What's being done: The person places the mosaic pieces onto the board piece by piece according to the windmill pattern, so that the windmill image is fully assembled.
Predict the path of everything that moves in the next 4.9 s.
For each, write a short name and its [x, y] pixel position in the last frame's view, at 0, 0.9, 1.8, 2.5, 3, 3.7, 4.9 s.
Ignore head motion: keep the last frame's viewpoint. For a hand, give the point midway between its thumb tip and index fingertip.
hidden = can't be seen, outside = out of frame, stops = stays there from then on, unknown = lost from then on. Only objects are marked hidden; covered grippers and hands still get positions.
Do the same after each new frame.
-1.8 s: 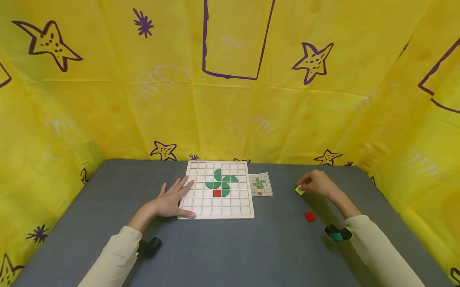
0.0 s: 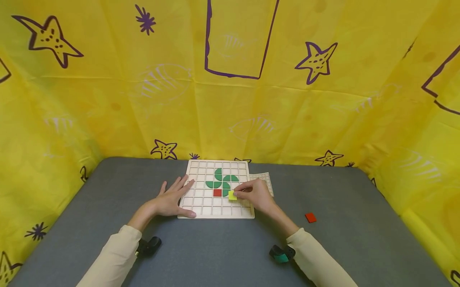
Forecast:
yellow square tile: [233, 195] [217, 201] stops
red square tile: [310, 218] [310, 218] [310, 218] [310, 218] [311, 218] [303, 220] [250, 210]
right hand: [231, 195] [215, 201] [257, 196] [299, 214] [308, 222] [300, 220] [249, 210]

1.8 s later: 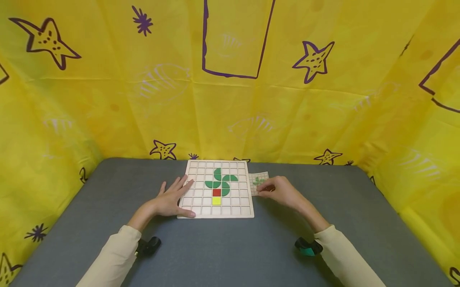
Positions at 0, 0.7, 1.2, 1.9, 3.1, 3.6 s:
red square tile: [310, 216] [310, 216] [310, 217] [301, 218] [249, 209] [230, 208]
right hand: [256, 196] [298, 213] [307, 221] [299, 219] [248, 210] [228, 208]

